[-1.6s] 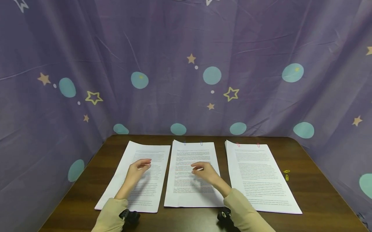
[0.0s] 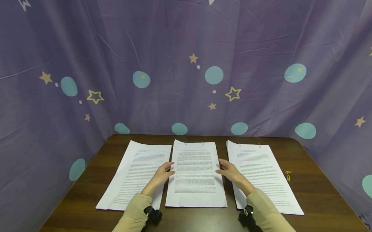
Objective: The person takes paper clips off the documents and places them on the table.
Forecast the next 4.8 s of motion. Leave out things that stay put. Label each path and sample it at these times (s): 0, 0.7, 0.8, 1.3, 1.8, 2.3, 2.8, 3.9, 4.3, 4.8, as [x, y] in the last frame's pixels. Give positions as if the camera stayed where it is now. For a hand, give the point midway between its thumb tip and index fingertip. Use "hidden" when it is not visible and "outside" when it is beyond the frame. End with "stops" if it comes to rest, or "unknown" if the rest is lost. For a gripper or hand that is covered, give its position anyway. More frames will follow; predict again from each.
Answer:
white printed document stack: [195, 172] [198, 172] [198, 172] [198, 172] [199, 172] [199, 169] stops
blue paper clip: [203, 144] [203, 143] [203, 144] [205, 144] [204, 143] [206, 132] [207, 126] [211, 122] [213, 122] [214, 123]
blue paper clip: [186, 143] [187, 143] [187, 143] [188, 143] [189, 142] [188, 131] [186, 126] stops
right hand: [213, 165] [214, 168] [215, 167] [217, 164] [217, 164] [219, 162] [222, 158] [229, 141] [224, 126] [217, 120]

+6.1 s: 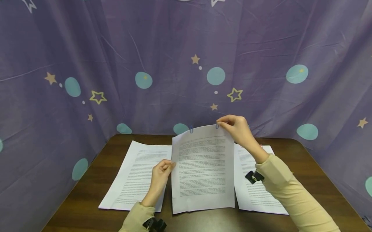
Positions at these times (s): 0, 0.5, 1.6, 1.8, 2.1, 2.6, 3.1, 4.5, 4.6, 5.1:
blue paper clip: [217, 126] [221, 120] [253, 135] [259, 140] [269, 149] [280, 162] [289, 170] [296, 181] stops
right hand: [213, 122] [218, 118] [250, 133] [256, 138] [265, 145] [278, 158] [285, 167] [295, 180] stops

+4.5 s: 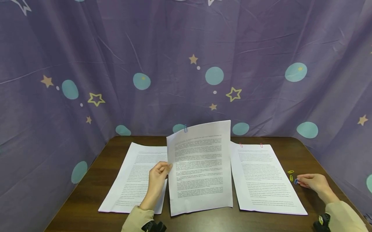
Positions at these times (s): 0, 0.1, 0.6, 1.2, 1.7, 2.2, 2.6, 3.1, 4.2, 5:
blue paper clip: [185, 129] [185, 129] [186, 129] [186, 129] [186, 129] [187, 129] [188, 129] [189, 130] [191, 132] [198, 131]
right hand: [296, 180] [296, 180] [294, 178] [271, 160] [250, 147] [225, 137] [206, 132] [193, 129] [186, 129] [194, 127]

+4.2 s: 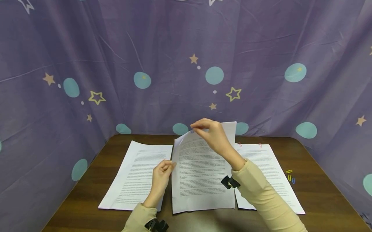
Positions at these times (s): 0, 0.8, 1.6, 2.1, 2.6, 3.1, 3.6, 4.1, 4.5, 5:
blue paper clip: [192, 130] [199, 129] [215, 137] [229, 144] [251, 153] [269, 161] [282, 168] [292, 176] [296, 181] [298, 186]
right hand: [188, 128] [195, 126] [213, 134] [227, 141] [252, 151] [268, 158] [281, 164] [288, 173] [295, 179] [296, 183]

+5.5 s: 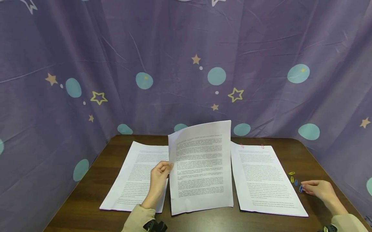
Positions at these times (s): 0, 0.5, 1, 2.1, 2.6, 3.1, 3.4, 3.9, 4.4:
right hand: [299, 187] [292, 179] [272, 170] [235, 161] [226, 162] [226, 164] [225, 165] [224, 167] [223, 170]

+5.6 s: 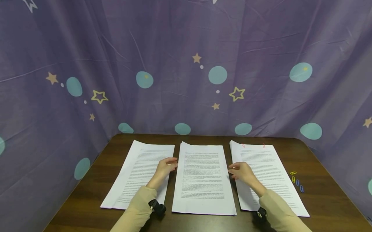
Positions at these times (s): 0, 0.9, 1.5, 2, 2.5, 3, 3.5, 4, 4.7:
left hand: [173, 161] [202, 159] [219, 163] [228, 164] [229, 162] [230, 162] [231, 164] [232, 165] [229, 167]
right hand: [225, 169] [254, 164] [269, 162] [273, 162] [275, 163] [276, 165] [276, 168] stops

